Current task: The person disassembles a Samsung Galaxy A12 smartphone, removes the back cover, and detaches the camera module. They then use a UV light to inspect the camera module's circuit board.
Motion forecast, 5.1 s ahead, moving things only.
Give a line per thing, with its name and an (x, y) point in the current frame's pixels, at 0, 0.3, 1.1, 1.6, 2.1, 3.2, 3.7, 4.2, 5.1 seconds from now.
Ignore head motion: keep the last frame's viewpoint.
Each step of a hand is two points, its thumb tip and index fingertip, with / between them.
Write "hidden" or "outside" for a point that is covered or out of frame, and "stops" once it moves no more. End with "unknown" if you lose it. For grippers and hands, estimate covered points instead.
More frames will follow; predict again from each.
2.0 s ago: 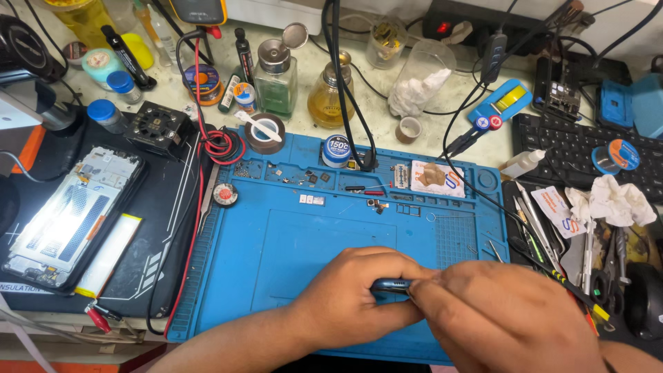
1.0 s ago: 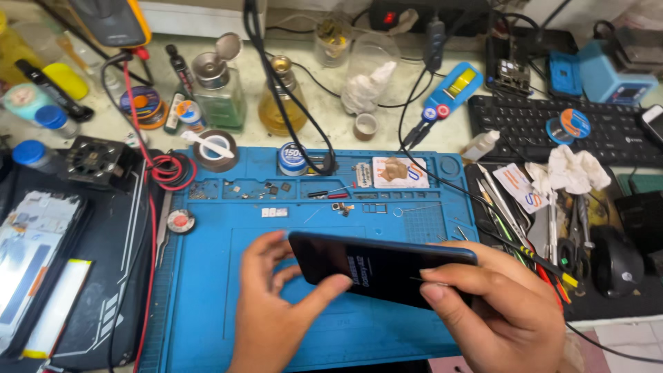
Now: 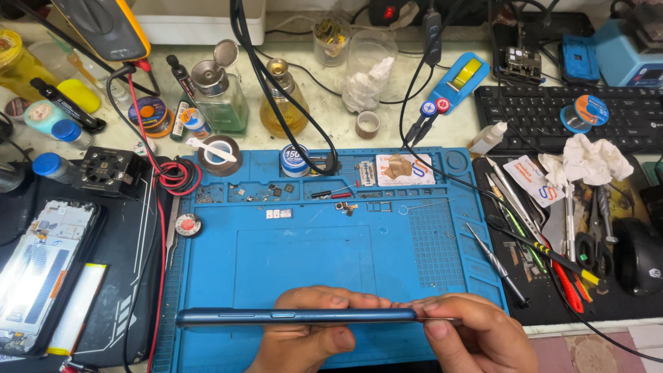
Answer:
dark blue Samsung Galaxy A12 smartphone: (298, 316) (295, 318) (290, 331) (288, 323) (297, 324) (297, 323) (300, 290) (292, 316) (294, 332)
thin silver pry pick: (436, 319) (434, 322) (427, 322) (422, 322) hidden hidden hidden hidden hidden
left hand: (346, 340)/(345, 304) (343, 343)/(344, 308) (349, 348)/(342, 315) (348, 342)/(336, 311) (354, 341)/(348, 312) (364, 343)/(360, 318) (344, 311)/(335, 276) (353, 334)/(332, 298) (370, 331)/(358, 307)
right hand: (434, 319)/(435, 307) (433, 322)/(436, 314) (414, 320)/(416, 310) (417, 320)/(422, 309) (410, 307)/(418, 302) (396, 323)/(406, 308) (416, 309)/(422, 297) (392, 310)/(393, 296) (389, 314)/(389, 297)

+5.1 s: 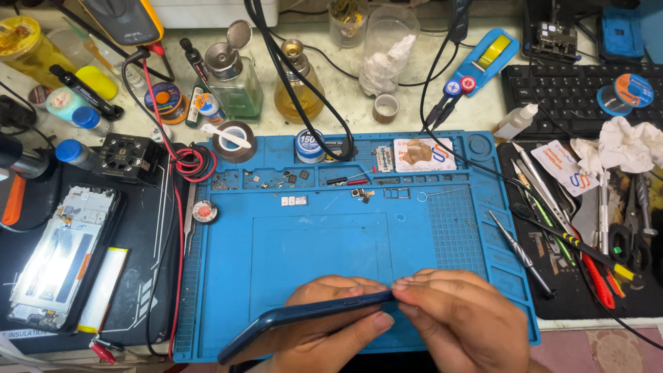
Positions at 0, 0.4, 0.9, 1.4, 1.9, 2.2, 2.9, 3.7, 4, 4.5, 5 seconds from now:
dark blue Samsung Galaxy A12 smartphone: (306, 321) (315, 309) (309, 318) (306, 314) (299, 319) (298, 318) (303, 308) (302, 296) (309, 302) (305, 297) (336, 293)
thin silver pry pick: hidden hidden (410, 310) (401, 309) (387, 297) hidden hidden (374, 307) (375, 311) (413, 291) (447, 273)
left hand: (384, 322)/(372, 298) (377, 329)/(357, 297) (375, 335)/(353, 303) (376, 328)/(356, 298) (370, 320)/(347, 298) (370, 317)/(347, 294) (363, 335)/(360, 302) (353, 322)/(348, 295) (361, 328)/(353, 297) (346, 314)/(348, 288) (352, 292)/(316, 232)
right hand: (403, 306)/(404, 289) (432, 307)/(425, 285) (414, 311)/(423, 296) (408, 307)/(420, 297) (395, 297)/(397, 297) (405, 284)/(402, 291) (405, 318)/(403, 302) (376, 313)/(384, 295) (374, 311)/(384, 295) (384, 304)/(392, 290) (432, 285)/(429, 256)

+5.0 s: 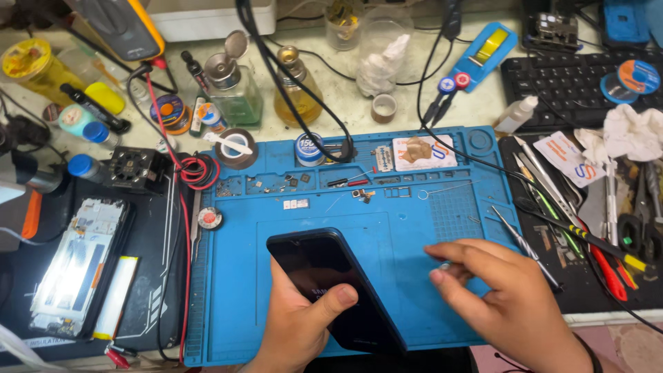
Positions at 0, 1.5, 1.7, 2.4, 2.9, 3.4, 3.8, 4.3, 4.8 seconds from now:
dark blue Samsung Galaxy A12 smartphone: (337, 291) (368, 289) (371, 292) (383, 301) (371, 308) (387, 331) (377, 332) (372, 336) (359, 306)
left hand: (352, 289)/(316, 233) (382, 328)/(348, 285) (384, 331)/(350, 293) (397, 335)/(373, 288) (390, 338)/(379, 306) (388, 355)/(376, 324) (384, 356)/(376, 326) (381, 360)/(370, 331) (381, 331)/(360, 306)
right hand: (433, 280)/(429, 252) (428, 318)/(397, 289) (439, 327)/(407, 295) (442, 331)/(371, 292) (468, 368)/(402, 306) outside/(447, 340) outside/(479, 351) outside/(454, 371) (405, 316)/(380, 278)

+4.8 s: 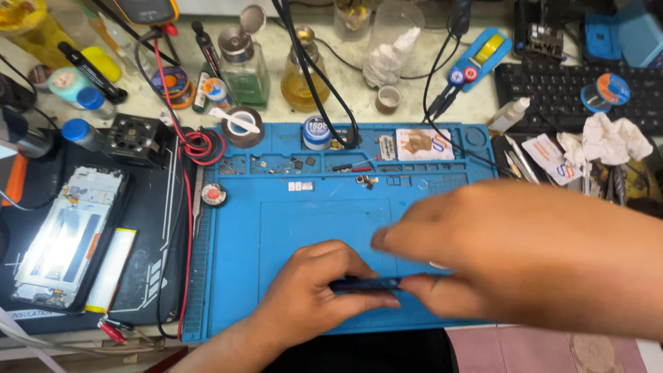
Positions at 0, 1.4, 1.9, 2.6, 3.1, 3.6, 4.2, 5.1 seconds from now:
dark blue Samsung Galaxy A12 smartphone: (366, 285) (386, 239) (375, 242) (376, 246) (336, 239) (327, 232) stops
left hand: (388, 308)/(367, 285) (385, 321)/(375, 232) (385, 327)/(373, 240) (381, 329)/(374, 241) (343, 238)/(329, 214) (348, 225)/(319, 198) (365, 260)/(317, 205) (365, 278)/(297, 199)
right hand: (421, 290)/(396, 254) (386, 302)/(382, 233) (386, 307)/(386, 229) (379, 310)/(387, 230) (359, 313)/(378, 219) (377, 303)/(360, 254) (389, 295)/(376, 255) (385, 302)/(374, 263)

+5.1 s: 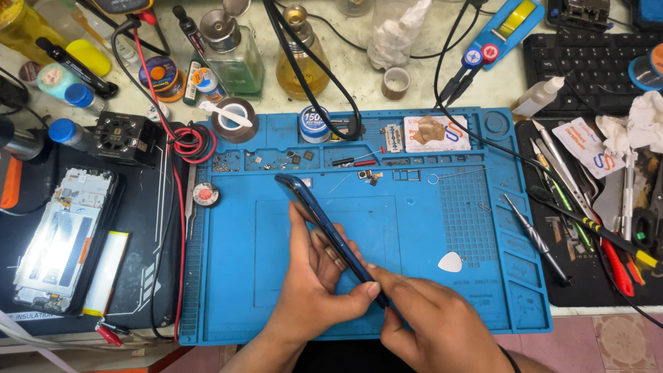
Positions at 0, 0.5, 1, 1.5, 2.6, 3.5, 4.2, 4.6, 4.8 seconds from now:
dark blue Samsung Galaxy A12 smartphone: (331, 240) (329, 238) (317, 283) (322, 280) (320, 277) (316, 284) (309, 268) (308, 269) (309, 274)
thin silver pry pick: (450, 262) (450, 262) (449, 262) (451, 255) (409, 270) hidden hidden hidden (409, 266)
left hand: (369, 291)/(295, 202) (369, 287)/(306, 194) (360, 300)/(324, 270) (360, 294)/(334, 270) (362, 284)/(332, 266) (363, 296)/(336, 274) (346, 276)/(317, 262) (346, 280)/(319, 265) (348, 286)/(320, 266)
right hand: (392, 315)/(379, 274) (386, 316)/(373, 277) (454, 273)/(455, 259) (448, 262)/(454, 247) (406, 282)/(418, 274) (407, 282)/(410, 271) (416, 271)/(420, 263) (412, 272)/(422, 266) (404, 273)/(415, 273)

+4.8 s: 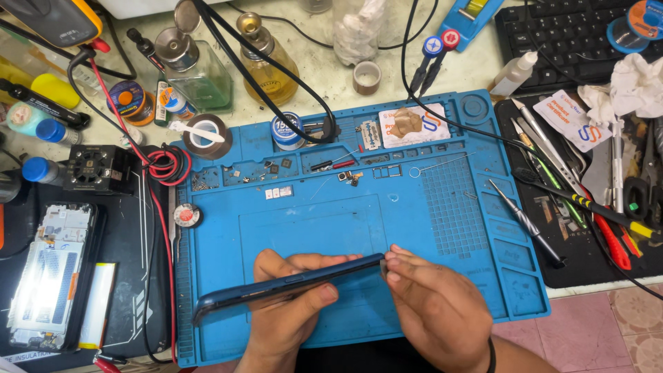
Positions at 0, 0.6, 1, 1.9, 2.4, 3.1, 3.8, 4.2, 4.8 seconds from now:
dark blue Samsung Galaxy A12 smartphone: (289, 284) (293, 292) (289, 261) (348, 252) (353, 264) (348, 260) (351, 259) (355, 255) (360, 261)
thin silver pry pick: (384, 267) hidden hidden (446, 242) stops
left hand: (330, 291)/(300, 274) (336, 302)/(306, 286) (323, 269)/(320, 248) (366, 318)/(340, 237) (365, 322)/(339, 240) (360, 323)/(335, 243) (301, 266)/(295, 230) (304, 265)/(298, 242) (295, 268)/(295, 253)
right hand: (385, 272)/(393, 273) (397, 275)/(401, 266) (429, 252)/(434, 238) (368, 340)/(362, 235) (374, 340)/(360, 239) (363, 339)/(364, 233) (371, 332)/(365, 232) (371, 321)/(377, 221) (380, 320)/(378, 229)

